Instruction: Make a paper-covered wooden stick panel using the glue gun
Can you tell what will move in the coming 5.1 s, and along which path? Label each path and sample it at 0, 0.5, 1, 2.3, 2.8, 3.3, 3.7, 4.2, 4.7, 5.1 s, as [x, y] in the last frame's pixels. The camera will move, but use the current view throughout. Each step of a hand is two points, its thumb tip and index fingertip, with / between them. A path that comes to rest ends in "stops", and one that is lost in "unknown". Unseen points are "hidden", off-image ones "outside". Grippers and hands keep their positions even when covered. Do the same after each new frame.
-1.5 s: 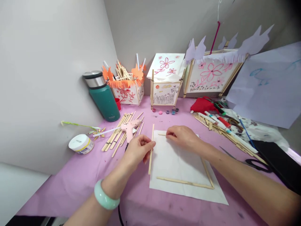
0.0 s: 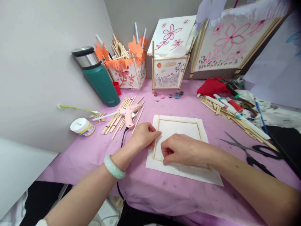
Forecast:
left hand: [161, 133]/[155, 134] [160, 134]/[155, 134] [159, 134]/[155, 135] [153, 138]/[155, 139] [156, 135]/[156, 140] [157, 134]/[157, 137] [156, 135]/[157, 137] [155, 134]/[156, 136] [154, 134]/[154, 134] [156, 133]/[157, 131]
right hand: [166, 161]/[171, 161] [168, 160]/[170, 161] [168, 159]/[170, 161] [157, 126]/[163, 131] [159, 127]/[162, 133] [167, 118]/[169, 119] [172, 119]/[171, 122] stops

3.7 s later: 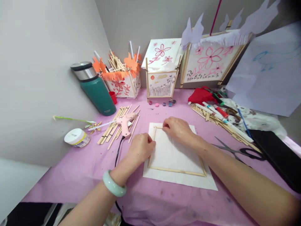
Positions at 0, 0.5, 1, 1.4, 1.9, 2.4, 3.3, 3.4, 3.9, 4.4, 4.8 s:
left hand: [152, 143]/[153, 145] [151, 142]/[152, 144] [150, 142]/[150, 142] [152, 140]/[153, 139] [151, 141]/[154, 137] [153, 142]/[153, 137] [146, 161]/[149, 160] [145, 162]/[149, 161] [142, 167]/[147, 166] [142, 169]/[149, 168] [143, 168]/[148, 169]
right hand: [166, 127]/[166, 129] [167, 126]/[166, 128] [167, 126]/[166, 129] [167, 127]/[165, 129] [167, 126]/[165, 129] [167, 128]/[165, 126] [167, 167]/[167, 172] [167, 167]/[167, 172] [157, 152]/[156, 155] [151, 157]/[150, 162] [152, 156]/[150, 161]

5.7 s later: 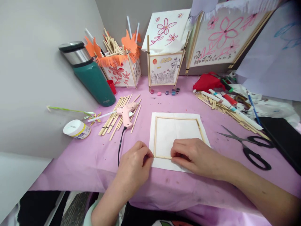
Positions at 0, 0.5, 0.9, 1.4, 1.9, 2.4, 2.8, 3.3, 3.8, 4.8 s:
left hand: [149, 158]/[152, 160] [149, 157]/[153, 160] [150, 157]/[153, 160] [151, 156]/[153, 160] [151, 156]/[153, 161] [154, 149]/[151, 153] [143, 157]/[140, 159] [135, 145]/[136, 151] [156, 123]/[157, 120] [156, 124]/[156, 126]
right hand: [175, 157]/[176, 159] [174, 157]/[176, 161] [174, 158]/[177, 162] [174, 157]/[177, 161] [173, 160]/[176, 162] [174, 127]/[172, 130] [183, 157]/[181, 161] [181, 178]/[182, 181] [167, 114]/[164, 115] [167, 115]/[167, 120]

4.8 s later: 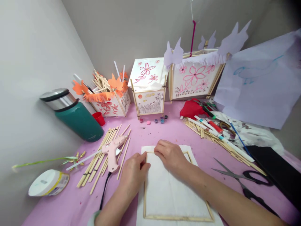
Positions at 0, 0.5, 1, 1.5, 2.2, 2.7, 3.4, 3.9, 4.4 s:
left hand: [146, 163]/[146, 167] [145, 163]/[149, 163] [141, 158]/[145, 157] [139, 159]/[144, 155] [139, 160]/[147, 152] [139, 160]/[146, 152] [138, 155]/[144, 151] [144, 160]/[148, 155] [144, 159]/[148, 157]

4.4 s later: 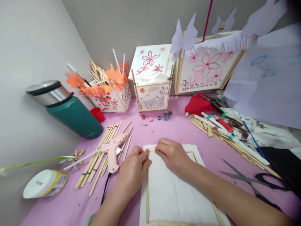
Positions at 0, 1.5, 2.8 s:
left hand: [147, 159]/[150, 157] [136, 214]/[144, 213] [141, 187]/[149, 166]
right hand: [157, 150]/[157, 155] outside [157, 172]/[153, 153]

